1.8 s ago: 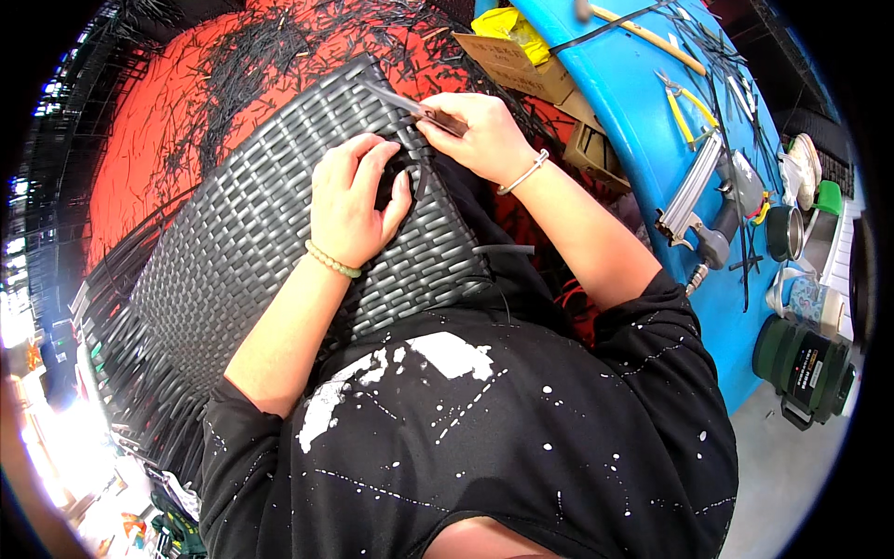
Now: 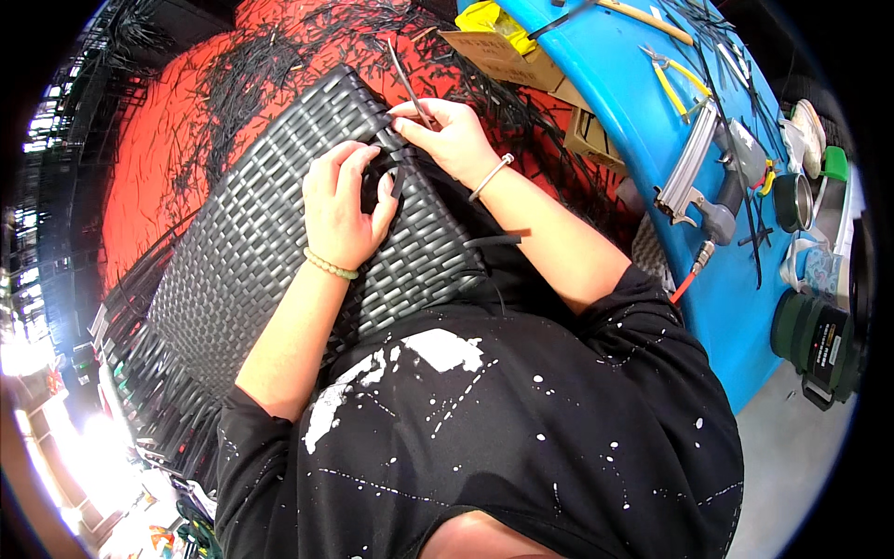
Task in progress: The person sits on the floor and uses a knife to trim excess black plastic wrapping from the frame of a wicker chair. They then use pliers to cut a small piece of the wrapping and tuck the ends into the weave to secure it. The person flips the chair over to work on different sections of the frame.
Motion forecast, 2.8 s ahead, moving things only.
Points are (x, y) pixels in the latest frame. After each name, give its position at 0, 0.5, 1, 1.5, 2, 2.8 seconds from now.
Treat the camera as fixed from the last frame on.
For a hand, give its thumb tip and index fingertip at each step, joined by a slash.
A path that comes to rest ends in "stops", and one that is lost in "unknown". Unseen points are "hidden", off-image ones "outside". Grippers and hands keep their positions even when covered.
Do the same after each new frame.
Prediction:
metal knife with brown handle: (416, 101) (422, 109) (418, 131) (432, 115) (430, 113) (435, 136)
left hand: (384, 181)/(373, 150) (385, 183)/(374, 149) (388, 179)/(374, 147) (387, 180)/(369, 143) (383, 137)/(365, 137) (372, 132)/(359, 143)
right hand: (393, 128)/(387, 115) (403, 133)/(405, 125) (400, 138)/(404, 132) (387, 123)/(395, 123) (386, 122)/(393, 120) (403, 122)/(394, 136)

